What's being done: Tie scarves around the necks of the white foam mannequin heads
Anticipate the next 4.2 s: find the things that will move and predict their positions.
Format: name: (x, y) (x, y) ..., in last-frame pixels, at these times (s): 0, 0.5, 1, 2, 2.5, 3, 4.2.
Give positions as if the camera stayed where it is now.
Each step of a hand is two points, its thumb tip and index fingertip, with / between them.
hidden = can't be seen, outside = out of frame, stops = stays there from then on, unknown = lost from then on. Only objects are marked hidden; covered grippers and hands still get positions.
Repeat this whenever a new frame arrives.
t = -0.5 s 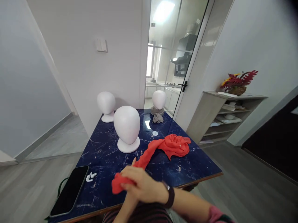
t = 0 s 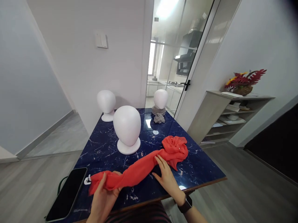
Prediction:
coral-red scarf: (149, 162) (157, 166) (164, 153) (151, 163) (150, 167) (154, 140) (147, 131)
left hand: (110, 173)/(115, 173) (109, 175)/(112, 175) (129, 178)/(126, 162) (133, 172)/(141, 154) (140, 192)/(147, 173) (103, 139)/(101, 142) (110, 136)/(111, 134)
right hand: (156, 172)/(155, 157) (198, 141)/(198, 135) (182, 128)/(183, 122) (172, 160)/(166, 145) (163, 155)/(153, 153) (201, 143)/(180, 133) unknown

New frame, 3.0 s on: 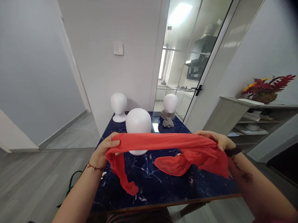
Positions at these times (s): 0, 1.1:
coral-red scarf: (168, 142) (157, 134)
left hand: (120, 137)/(118, 140) (122, 136)/(122, 134)

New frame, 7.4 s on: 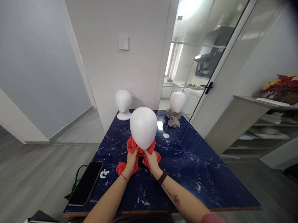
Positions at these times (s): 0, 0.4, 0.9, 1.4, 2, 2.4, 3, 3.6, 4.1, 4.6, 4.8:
coral-red scarf: (141, 154) (139, 151) (140, 153) (142, 154) (143, 154) (141, 159) (143, 158) (144, 161) (145, 158) (144, 157) (143, 154)
left hand: (139, 145)/(134, 138) (129, 136)/(129, 137) (136, 153)/(133, 148) (143, 157)/(142, 156) (140, 156)/(139, 155) (136, 160)/(140, 161) (145, 167)/(146, 166) (139, 161)/(137, 158) (144, 167)/(144, 155) (139, 162)/(143, 162) (141, 162)/(146, 161)

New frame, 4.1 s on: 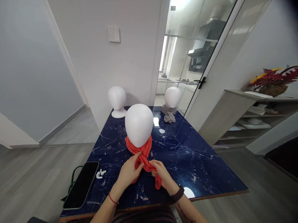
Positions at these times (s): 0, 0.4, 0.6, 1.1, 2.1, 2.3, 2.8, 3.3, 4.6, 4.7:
left hand: (141, 164)/(141, 152) (136, 160)/(140, 159) (138, 159)/(143, 158) (139, 151)/(139, 156) (138, 161)/(141, 160) (139, 158)/(137, 154) (135, 162)/(137, 161) (136, 163)/(136, 158) (140, 156)/(137, 156) (141, 158)/(136, 157)
right hand: (149, 162)/(149, 164) (148, 168)/(147, 171) (143, 157)/(141, 156) (144, 155)/(143, 155) (140, 155)/(142, 149) (142, 159)/(141, 152) (141, 156)/(147, 151) (140, 159)/(139, 160) (137, 175)/(137, 176) (139, 178)/(141, 178)

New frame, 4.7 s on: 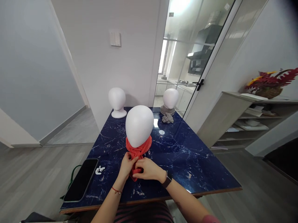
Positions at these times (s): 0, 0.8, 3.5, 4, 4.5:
white foam mannequin head: (140, 126) (140, 126) (186, 112) stops
coral-red scarf: (138, 152) (137, 157) (185, 134) (184, 134) (183, 134)
left hand: (138, 156)/(134, 155) (128, 150)/(129, 155) (145, 148)/(145, 142) (145, 148)/(145, 141) (142, 146)/(143, 143)
right hand: (136, 175)/(138, 174) (153, 140)/(151, 137) (191, 124)/(190, 125) (189, 125)/(190, 127) (200, 131)/(201, 132)

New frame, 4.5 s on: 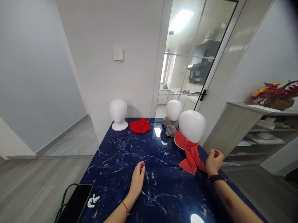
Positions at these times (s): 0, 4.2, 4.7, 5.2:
bright red scarf: (140, 126) (198, 151) (164, 197) (159, 196)
left hand: (144, 167)/(145, 163) (173, 194)/(178, 187) (139, 184)/(146, 189) (125, 213)/(131, 194)

